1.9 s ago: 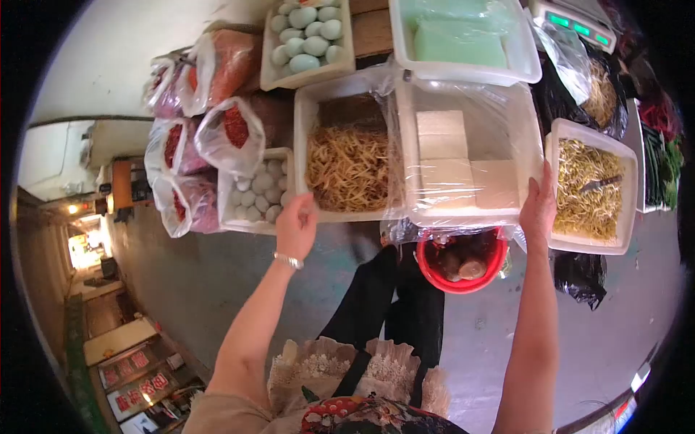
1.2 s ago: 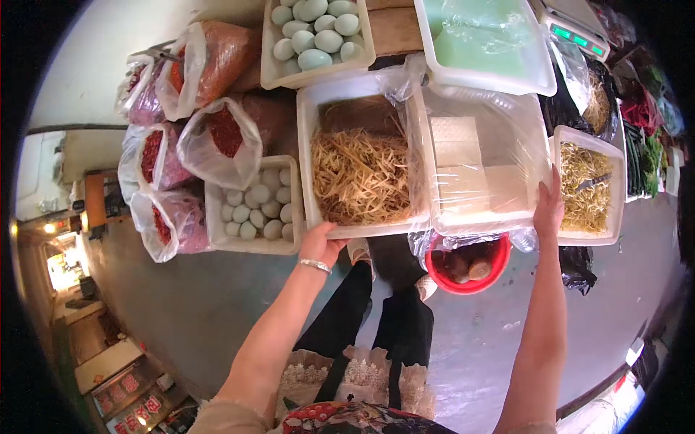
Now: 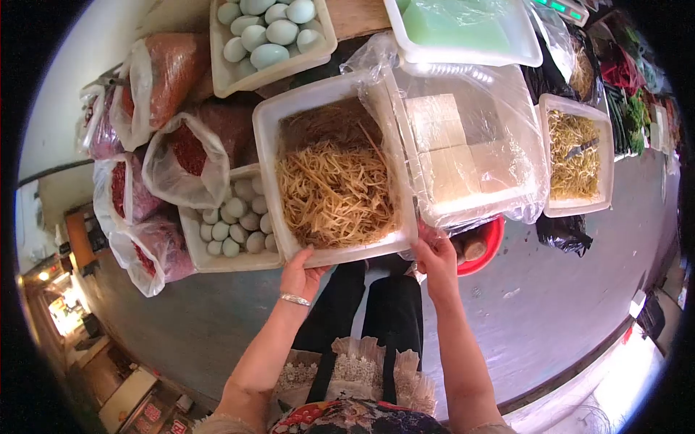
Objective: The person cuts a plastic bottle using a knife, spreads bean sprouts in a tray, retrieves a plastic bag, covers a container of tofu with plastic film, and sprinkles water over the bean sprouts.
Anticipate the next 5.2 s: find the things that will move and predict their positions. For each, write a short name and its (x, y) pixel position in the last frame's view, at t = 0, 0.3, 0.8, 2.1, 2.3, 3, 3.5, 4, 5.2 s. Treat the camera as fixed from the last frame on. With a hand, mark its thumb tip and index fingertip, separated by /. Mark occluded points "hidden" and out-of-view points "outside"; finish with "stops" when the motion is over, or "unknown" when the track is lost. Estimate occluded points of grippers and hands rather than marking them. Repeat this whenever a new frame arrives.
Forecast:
white tub of brown shredded vegetables: (332, 174) (333, 172) (342, 172) (342, 172) (342, 172) (340, 168) (324, 158) (332, 162) (332, 162)
left hand: (308, 247)/(312, 240) (305, 247)/(318, 244) (353, 211)/(352, 193) (367, 61)/(366, 53) (363, 62)/(357, 56) (327, 162)/(330, 119) (328, 331)/(332, 312) (355, 331)/(356, 312) (420, 335)/(426, 316)
right hand: (420, 242)/(422, 233) (447, 239)/(444, 231) (426, 237)/(426, 226) (419, 221)/(428, 211) (421, 231)/(427, 223) (372, 242)/(367, 239) (366, 220)/(359, 217) (439, 288)/(433, 276) (447, 344)/(446, 336)

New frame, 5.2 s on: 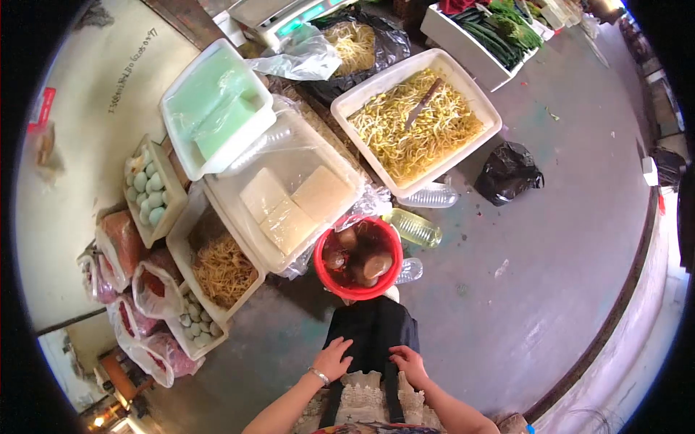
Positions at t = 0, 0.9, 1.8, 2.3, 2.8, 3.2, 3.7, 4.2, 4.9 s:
wooden-handled knife: (424, 103) (424, 103) (424, 103) (424, 103) (424, 103) (424, 103) (424, 103) (424, 103) (451, 87)
pile of yellow bean sprouts: (416, 126) (416, 126) (425, 113) (421, 118) (430, 115) (424, 118) (416, 120) (420, 116) (422, 110)
left hand: (349, 358)/(349, 340) (417, 241)/(414, 219) (449, 148)/(449, 137) (453, 146)/(450, 136) (455, 154)/(457, 144) (445, 157)/(437, 143) (450, 144)/(439, 138) (450, 145)/(440, 137) (435, 125)/(421, 112)
right hand: (393, 357)/(392, 351) (439, 335)/(434, 330) (497, 300)/(488, 298) (496, 302)/(487, 301) (497, 296)/(489, 295) (506, 171)/(501, 160) (435, 115)/(429, 91) (457, 105)/(444, 96) (472, 90)/(468, 91)

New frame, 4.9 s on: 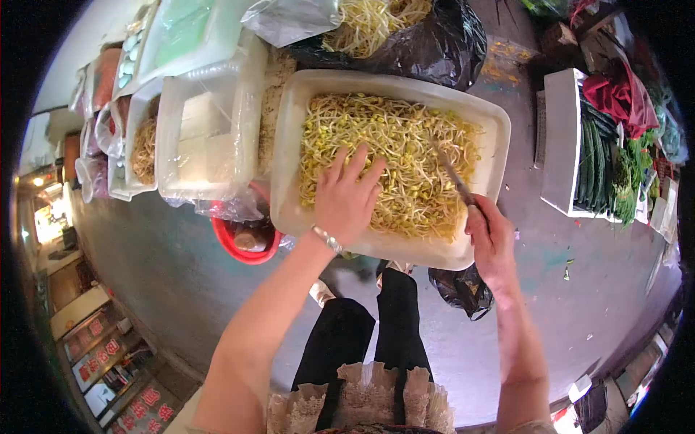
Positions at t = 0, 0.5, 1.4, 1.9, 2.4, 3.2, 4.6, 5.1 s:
wooden-handled knife: (455, 177) (480, 180) (479, 177) (478, 177) (478, 179) (472, 179) (182, 104) (165, 60)
left hand: (381, 196)/(386, 166) (417, 194)/(421, 145) (376, 197)/(368, 147) (413, 196)/(406, 142) (445, 208)/(448, 162) (395, 230)/(390, 218) (284, 362)/(280, 353) (282, 358)/(279, 349)
right hand: (468, 213)/(464, 205) (483, 217)/(484, 205) (483, 213)/(486, 200) (481, 213)/(484, 199) (481, 215)/(484, 200) (480, 222)/(481, 208) (183, 151)/(185, 123) (145, 66)/(158, 59)

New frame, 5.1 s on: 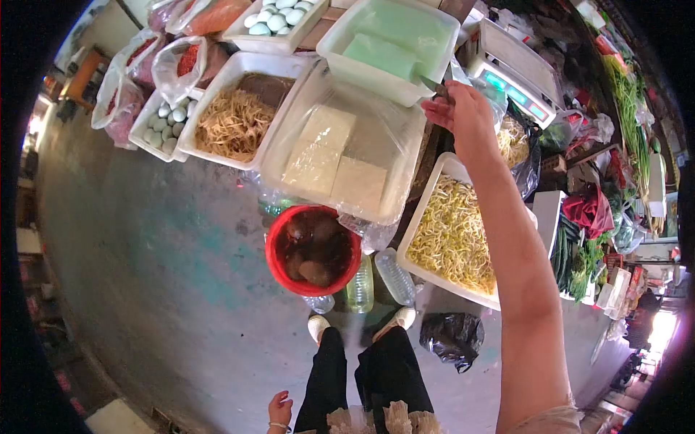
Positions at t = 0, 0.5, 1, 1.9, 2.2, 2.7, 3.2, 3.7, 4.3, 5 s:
clear ribbed plastic bottle: (395, 278) (395, 278) (395, 278) (395, 278) (395, 278) (394, 270) (388, 313) (389, 313) hidden hidden
left hand: (291, 401)/(287, 392) (286, 399)/(282, 390) (305, 378)/(302, 368) (350, 320)/(342, 313) (377, 346)/(373, 334) (383, 346)/(382, 334) (372, 325)/(370, 323) (386, 328)/(370, 318) (372, 318)/(359, 308) (378, 332)/(369, 318)
right hand: (454, 88)/(442, 84) (411, 90)/(419, 79) (400, 300)/(397, 293) (381, 327)/(385, 311) (399, 304)/(412, 283) (399, 293)/(412, 277) (389, 322)/(385, 317) (386, 316)/(384, 317) (364, 303)/(362, 301) (417, 381)/(424, 361)

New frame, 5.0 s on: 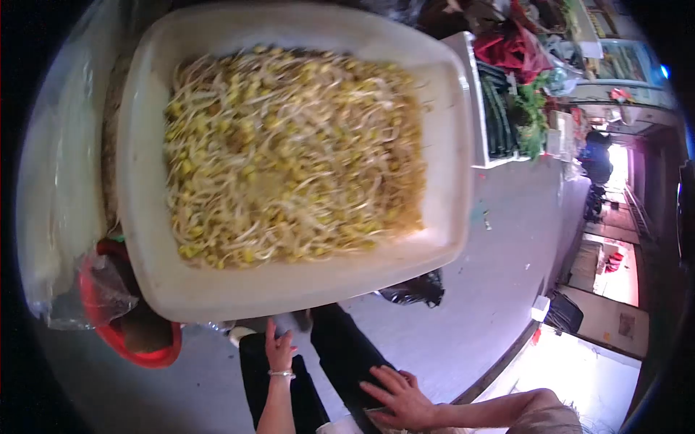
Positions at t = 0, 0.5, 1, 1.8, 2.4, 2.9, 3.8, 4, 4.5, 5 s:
left hand: (290, 335)/(271, 320) (317, 420)/(300, 403) outside outside outside outside (378, 343)/(338, 330) (539, 167)/(498, 154) (496, 26)/(467, 19) outside
right hand: (369, 407)/(361, 380) (379, 401)/(373, 377) (552, 395)/(549, 387) unknown

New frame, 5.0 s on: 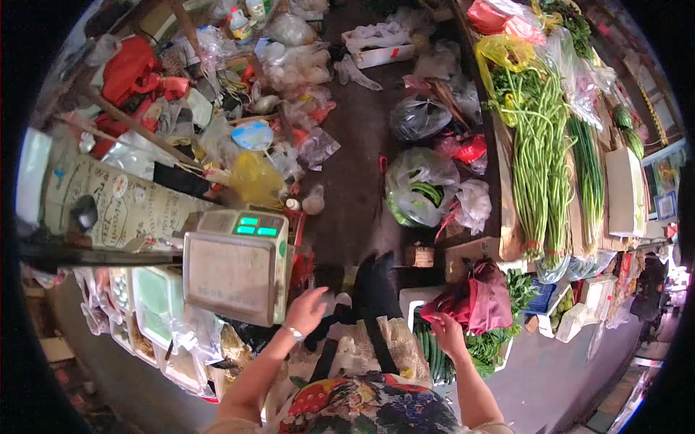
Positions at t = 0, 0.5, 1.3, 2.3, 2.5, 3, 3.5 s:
red-handled scissors: (382, 179) (382, 179) (378, 177) (371, 174) (377, 176) (420, 150) (409, 46)
left hand: (326, 305)/(326, 290) (394, 195)/(399, 181) (380, 140)/(380, 142) (379, 154)/(379, 154) (381, 156)/(379, 155) (318, 124)/(318, 120) (260, 124)/(263, 130)
right hand: (435, 324)/(435, 313) (388, 168)/(389, 167) (376, 170)/(385, 170) (367, 171)/(373, 169) (373, 172)/(377, 169) (412, 145)/(414, 146) (407, 44)/(410, 44)

